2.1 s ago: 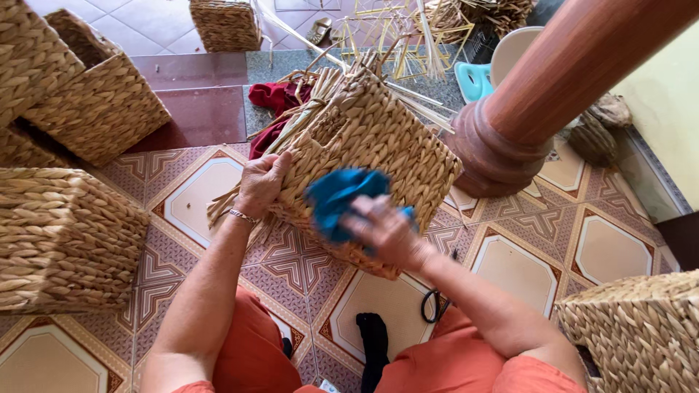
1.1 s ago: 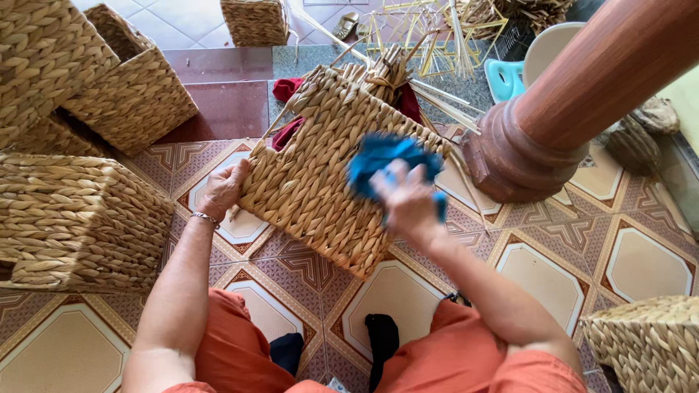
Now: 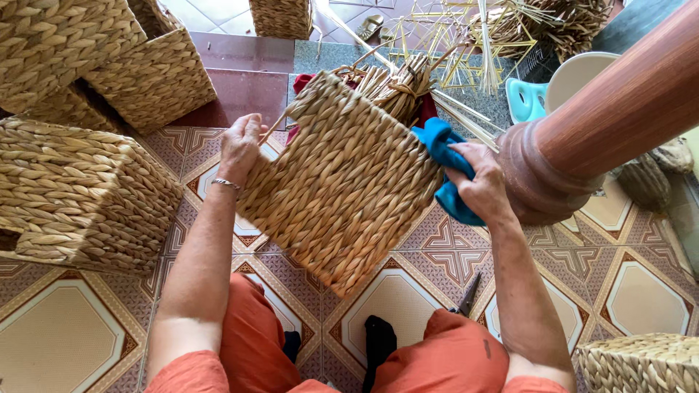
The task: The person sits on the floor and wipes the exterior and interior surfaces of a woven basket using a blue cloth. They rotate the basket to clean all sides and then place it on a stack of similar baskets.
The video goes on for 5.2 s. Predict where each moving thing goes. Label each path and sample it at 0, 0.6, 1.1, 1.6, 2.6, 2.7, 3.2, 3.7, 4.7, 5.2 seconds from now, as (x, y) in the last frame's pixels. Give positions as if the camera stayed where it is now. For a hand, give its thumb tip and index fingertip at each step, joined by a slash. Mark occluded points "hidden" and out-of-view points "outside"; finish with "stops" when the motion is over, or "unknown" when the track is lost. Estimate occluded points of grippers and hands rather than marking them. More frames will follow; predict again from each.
woven basket: (339, 183) (351, 209) (355, 217) (341, 178) (310, 207) (309, 202) (301, 181) (294, 171) (314, 205) (302, 180)
blue cloth: (450, 166) (468, 199) (398, 146) (401, 204) (344, 116) (363, 118) (325, 199) (302, 257) (376, 133) (326, 217)
left hand: (259, 119)/(263, 119) (288, 128)/(296, 154) (305, 129)/(312, 152) (275, 130)/(283, 139) (237, 161)/(239, 181) (239, 166)/(242, 175) (215, 152)/(221, 160) (198, 143)/(204, 152) (237, 161)/(240, 173) (210, 144)/(215, 160)
right hand: (446, 171)/(447, 145) (465, 209)/(460, 179) (407, 190)/(381, 170) (407, 226)/(397, 200) (349, 138)/(342, 116) (360, 130)/(360, 104) (344, 218)/(320, 205) (321, 280)/(301, 267) (380, 142)/(378, 122) (342, 229)/(337, 217)

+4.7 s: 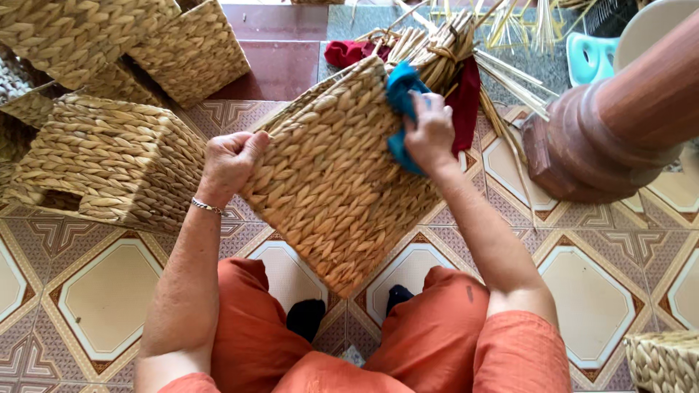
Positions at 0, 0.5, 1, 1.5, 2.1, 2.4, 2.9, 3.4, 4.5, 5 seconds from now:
woven basket: (339, 183) (327, 157) (322, 150) (331, 170) (339, 179) (328, 170) (323, 175) (323, 182) (334, 155) (341, 171)
blue cloth: (405, 107) (350, 195) (327, 238) (383, 128) (400, 98) (365, 178) (438, 180) (445, 202) (422, 127) (348, 147)
left hand: (263, 137)/(266, 150) (237, 121)/(243, 137) (232, 120)/(238, 138) (240, 117)/(260, 141) (268, 137)/(273, 146) (255, 128)/(253, 135) (298, 91)/(282, 100) (316, 70)/(305, 95) (258, 136)/(266, 144) (258, 134)/(265, 149)
right hand: (409, 117)/(408, 95) (367, 208)/(362, 196) (349, 257)/(328, 247) (386, 145)/(378, 123) (401, 108)/(398, 82) (377, 206)/(355, 186) (437, 173)/(439, 160) (448, 185)/(439, 174) (415, 142)/(412, 122) (367, 163)/(361, 155)

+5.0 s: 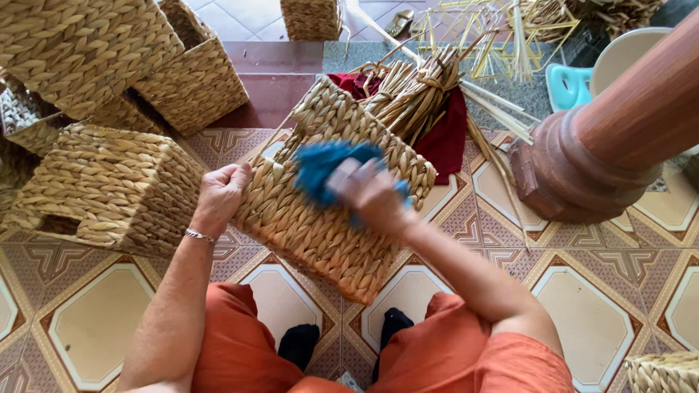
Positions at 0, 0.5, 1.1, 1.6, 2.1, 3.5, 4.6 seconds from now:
woven basket: (331, 196) (342, 180) (339, 194) (333, 194) (329, 196) (333, 195) (324, 193)
blue cloth: (336, 172) (307, 227) (329, 198) (352, 168) (353, 170) (303, 188) (331, 152)
left hand: (247, 165)/(256, 178) (249, 167)/(248, 172) (248, 169)/(248, 178) (248, 171)/(245, 179) (248, 171)/(258, 182) (247, 168)/(255, 180) (233, 163)/(240, 169)
right hand: (355, 188)/(349, 180) (327, 250)/(304, 236) (343, 219)/(325, 204) (360, 196)/(349, 174) (360, 197)/(348, 174) (326, 196)/(318, 186) (345, 178)/(330, 164)

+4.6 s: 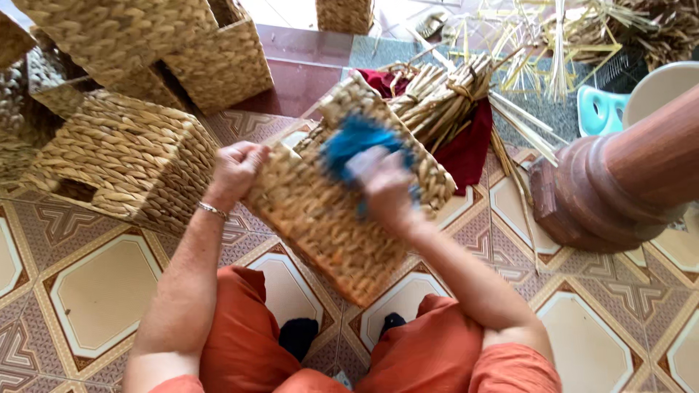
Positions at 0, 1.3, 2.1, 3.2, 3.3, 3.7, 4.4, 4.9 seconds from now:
woven basket: (347, 191) (330, 183) (323, 185) (335, 195) (334, 196) (336, 198) (343, 206) (342, 211)
blue cloth: (363, 151) (425, 169) (445, 192) (416, 265) (415, 261) (321, 219) (289, 177) (270, 172)
left hand: (263, 149)/(268, 156) (262, 143)/(250, 154) (279, 116)/(268, 120) (256, 129)/(260, 124) (266, 127)/(266, 125) (243, 134)/(248, 148) (234, 140)/(239, 164) (236, 144)/(243, 159)
right hand: (372, 179)/(360, 163) (422, 191)/(411, 173) (446, 180)/(445, 172) (429, 281)/(417, 262) (422, 266)/(411, 247) (340, 242)/(328, 224) (317, 188)/(296, 175) (283, 197)/(272, 175)

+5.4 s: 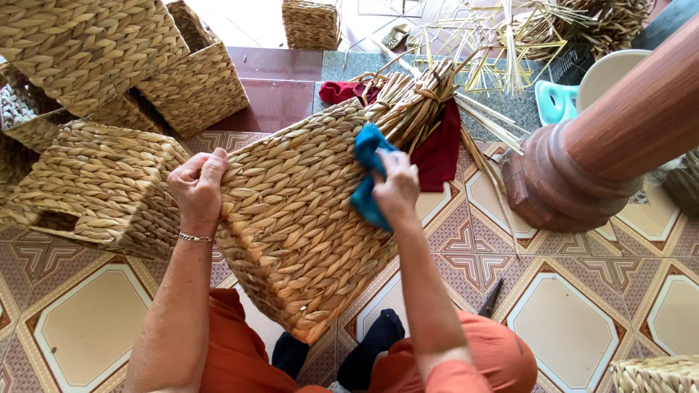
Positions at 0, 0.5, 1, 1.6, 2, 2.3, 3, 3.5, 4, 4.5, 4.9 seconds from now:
woven basket: (306, 213) (300, 208) (311, 197) (327, 217) (324, 238) (321, 228) (319, 211) (328, 235) (324, 230) (324, 224) (313, 219)
blue cloth: (371, 169) (373, 207) (279, 261) (312, 209) (428, 210) (434, 213) (341, 273) (338, 173) (379, 152) (394, 152) (419, 236)
left hand: (219, 152)/(225, 162) (217, 145)/(221, 157) (211, 140)/(217, 151) (248, 146)/(253, 155) (269, 165)/(269, 169) (291, 170)/(278, 148) (288, 152)/(296, 138) (315, 179)/(313, 161) (292, 177)/(297, 158) (276, 176)/(280, 157) (259, 161)/(262, 148)
right hand: (371, 171)/(373, 152) (378, 222)/(369, 202) (303, 286)/(286, 272) (329, 246)/(311, 226) (437, 200)/(439, 182) (439, 215)/(439, 192) (353, 291)/(341, 263) (364, 206)/(351, 177) (383, 163)/(374, 130) (404, 168)/(395, 140) (426, 243)/(415, 219)

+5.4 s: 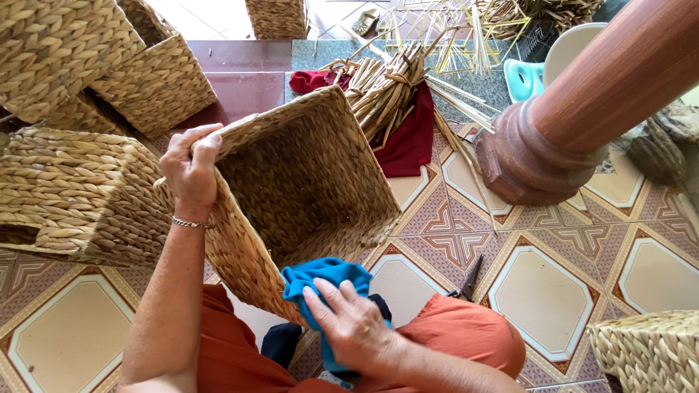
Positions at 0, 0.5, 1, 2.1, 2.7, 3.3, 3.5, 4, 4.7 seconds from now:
woven basket: (284, 202) (284, 202) (286, 191) (286, 196) (294, 208) (301, 208) (293, 205) (310, 214) (306, 208)
blue cloth: (325, 293) (383, 220) (259, 234) (324, 302) (364, 168) (382, 126) (397, 178) (381, 144) (379, 146)
left hand: (212, 138)/(216, 127) (209, 136)/(221, 131) (203, 132)/(216, 128) (202, 136)/(222, 131) (249, 161)/(246, 141) (244, 172)/(248, 146) (236, 161)/(238, 140) (265, 173)/(272, 149) (273, 178)/(279, 151)
right hand: (331, 316)/(311, 289) (382, 221)/(371, 199) (279, 255)/(259, 219) (354, 315)/(333, 310) (371, 178)/(369, 155) (386, 137)/(386, 106) (396, 185)/(405, 155) (388, 168)/(385, 144) (366, 175)/(363, 163)

